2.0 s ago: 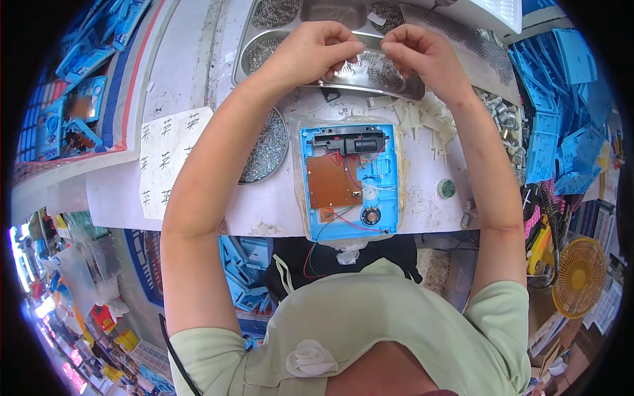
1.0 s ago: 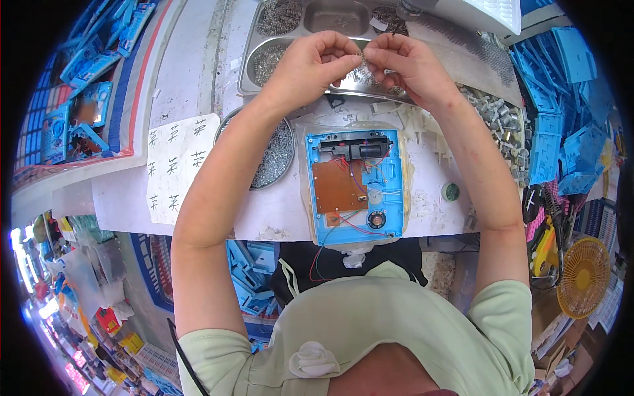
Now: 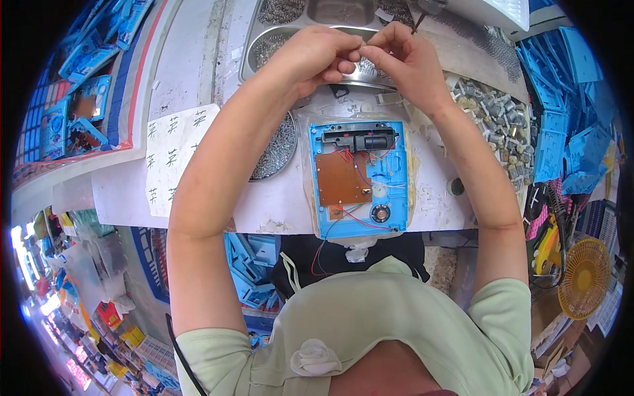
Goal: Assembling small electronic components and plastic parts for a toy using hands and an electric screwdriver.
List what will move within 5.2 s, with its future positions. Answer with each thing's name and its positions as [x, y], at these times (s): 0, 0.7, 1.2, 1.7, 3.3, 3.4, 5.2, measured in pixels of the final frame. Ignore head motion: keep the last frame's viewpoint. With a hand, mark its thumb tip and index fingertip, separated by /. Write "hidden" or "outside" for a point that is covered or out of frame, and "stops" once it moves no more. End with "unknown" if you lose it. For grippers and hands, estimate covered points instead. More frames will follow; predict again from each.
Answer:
gray electric screwdriver: [431, 6] [431, 6] [431, 6] [421, 2] [381, 93] [385, 94] [155, 116]
steel compartment tray: [339, 38] [339, 38] [339, 38] [339, 38] [360, 41] [360, 40] [314, 36]
bunch of small metal fasteners: [361, 48] [373, 50] [368, 47] hidden hidden hidden [256, 104]
left hand: [360, 40]/[362, 51] [370, 45]/[366, 59] [362, 36]/[366, 50] [340, 78]/[336, 65] [339, 58]/[335, 56] [339, 58]/[335, 57] [264, 73]/[262, 107]
right hand: [365, 50]/[370, 49] [379, 64]/[384, 61] [373, 53]/[381, 45] outside [358, 106]/[347, 67] [363, 108]/[354, 70] outside

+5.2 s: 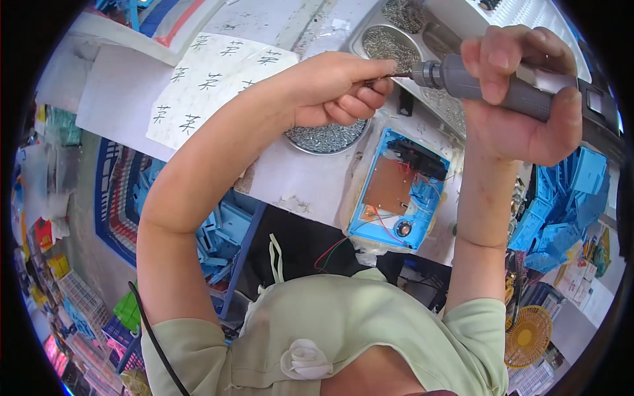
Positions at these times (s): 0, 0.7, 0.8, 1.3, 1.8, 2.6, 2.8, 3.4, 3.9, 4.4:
gray electric screwdriver: [520, 91] [557, 132] [556, 141] [502, 132] [496, 125] [522, 125] [529, 131] [549, 162] [548, 157] [558, 161]
white plastic part: hidden hidden hidden hidden hidden hidden hidden [396, 106] [323, 54] [413, 109]
left hand: [396, 63]/[376, 89] [437, 92]/[439, 87] [442, 95]/[444, 92] [394, 61]/[392, 51] [364, 60]/[361, 51] [387, 101]/[387, 88] [382, 98]/[377, 89] [383, 101]/[385, 93] [313, 48]/[339, 51] [409, 124]/[410, 110]
right hand: [581, 122]/[540, 37] [578, 134]/[565, 89] [574, 143]/[561, 98] [455, 123]/[461, 100] [441, 117]/[445, 91] [506, 124]/[482, 71] [527, 139]/[504, 79] [542, 171]/[530, 111] [545, 166]/[533, 112] [541, 140]/[545, 112]

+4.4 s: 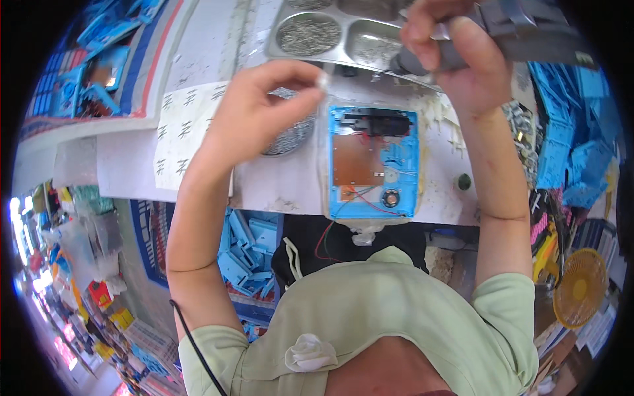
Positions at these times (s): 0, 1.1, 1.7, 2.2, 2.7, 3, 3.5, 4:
gray electric screwdriver: [495, 42] [420, 12] [326, 14] [350, 25] [319, 58] [307, 92] [421, 37] [516, 96]
bunch of small metal fasteners: hidden hidden [264, 177] [262, 183] [266, 160] [274, 170] hidden hidden
left hand: [321, 98]/[327, 83] [301, 84]/[288, 113] [267, 149]/[276, 177] [265, 159]/[275, 179] [269, 138]/[279, 155] [274, 139]/[294, 164] [301, 120]/[297, 148] [307, 91]/[307, 71]
right hand: [448, 28]/outside outside [292, 48]/[281, 35] [312, 60]/[298, 48] [288, 113]/[279, 99] [277, 142]/[270, 122] [488, 32]/outside [507, 101]/[471, 56]

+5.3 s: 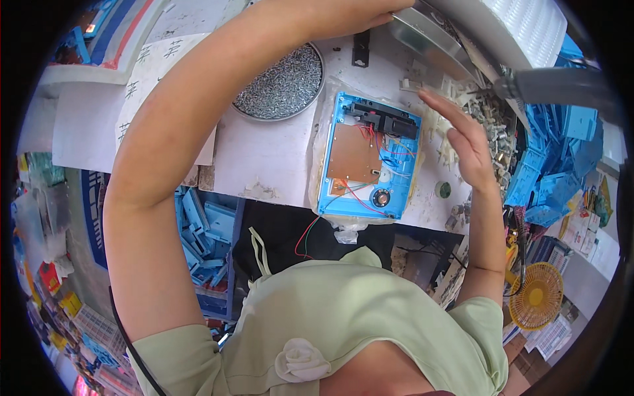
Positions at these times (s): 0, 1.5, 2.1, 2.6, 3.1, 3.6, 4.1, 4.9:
gray electric screwdriver: [560, 87] hidden [522, 65] [523, 67] [512, 64] [509, 64] [504, 57] [496, 52]
steel compartment tray: [428, 35] [382, 29] stops
left hand: [394, 9]/[386, 4] [358, 64]/[364, 52] [412, 71]/[411, 61] [395, 33]/[406, 34] [393, 39]/[396, 33] [409, 43]/[408, 36] [394, 48]/[393, 37] [394, 50]/[390, 41]
right hand: [445, 132]/[431, 95] [509, 98]/[510, 90] [543, 34]/[537, 21] [549, 43]/[543, 26] [538, 37]/[530, 21] [539, 39]/[529, 22] [530, 30]/[521, 15] [528, 33]/[518, 17]

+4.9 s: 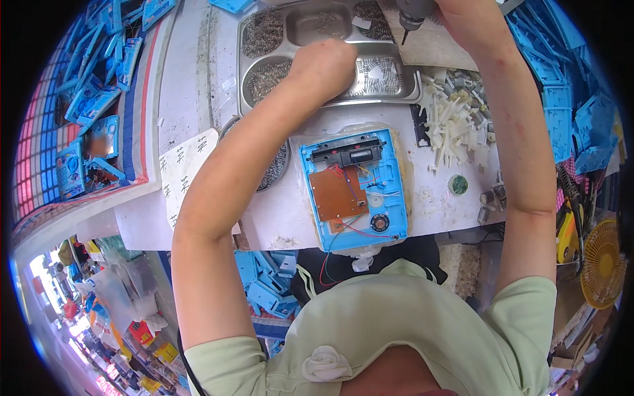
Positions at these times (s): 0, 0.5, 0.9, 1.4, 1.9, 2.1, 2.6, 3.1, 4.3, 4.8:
gray electric screwdriver: [416, 10] [424, 8] outside stops
left hand: [349, 66]/[343, 59] [355, 45]/[351, 44] [377, 84]/[362, 57] [359, 112]/[346, 86] [334, 48]/[330, 73] [337, 50]/[329, 52] [319, 35]/[318, 27] [305, 38]/[305, 29] [305, 20]/[308, 38] [308, 0]/[322, 14]
right hand: outside outside [380, 66]/[396, 87] [355, 103]/[368, 117] [366, 62]/[367, 47] [370, 58]/[366, 47] [347, 72]/[350, 66] [359, 55]/[361, 44] [317, 27]/[321, 24] [325, 6]/[326, 3]

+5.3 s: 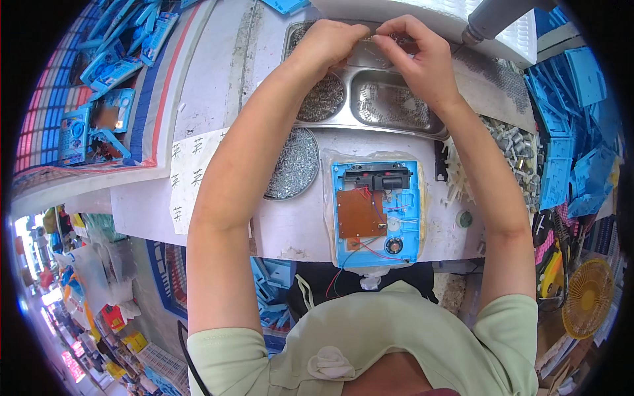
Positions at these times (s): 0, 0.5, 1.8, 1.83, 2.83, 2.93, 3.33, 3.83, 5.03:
left hand: [370, 30]/[361, 51] [365, 22]/[362, 41] [358, 42]/[356, 36] [355, 41]/[350, 34] [374, 46]/[371, 43] [372, 48]/[369, 45] [359, 44]/[364, 48] [356, 24]/[363, 24] [354, 30]/[357, 35]
right hand: [377, 42]/[379, 33] [377, 30]/[378, 25] [380, 29]/[377, 22] [381, 28]/[379, 22] [371, 31]/[371, 43] [368, 33]/[367, 50] [374, 45]/[377, 52] [385, 18]/[376, 40] [372, 47]/[377, 44]

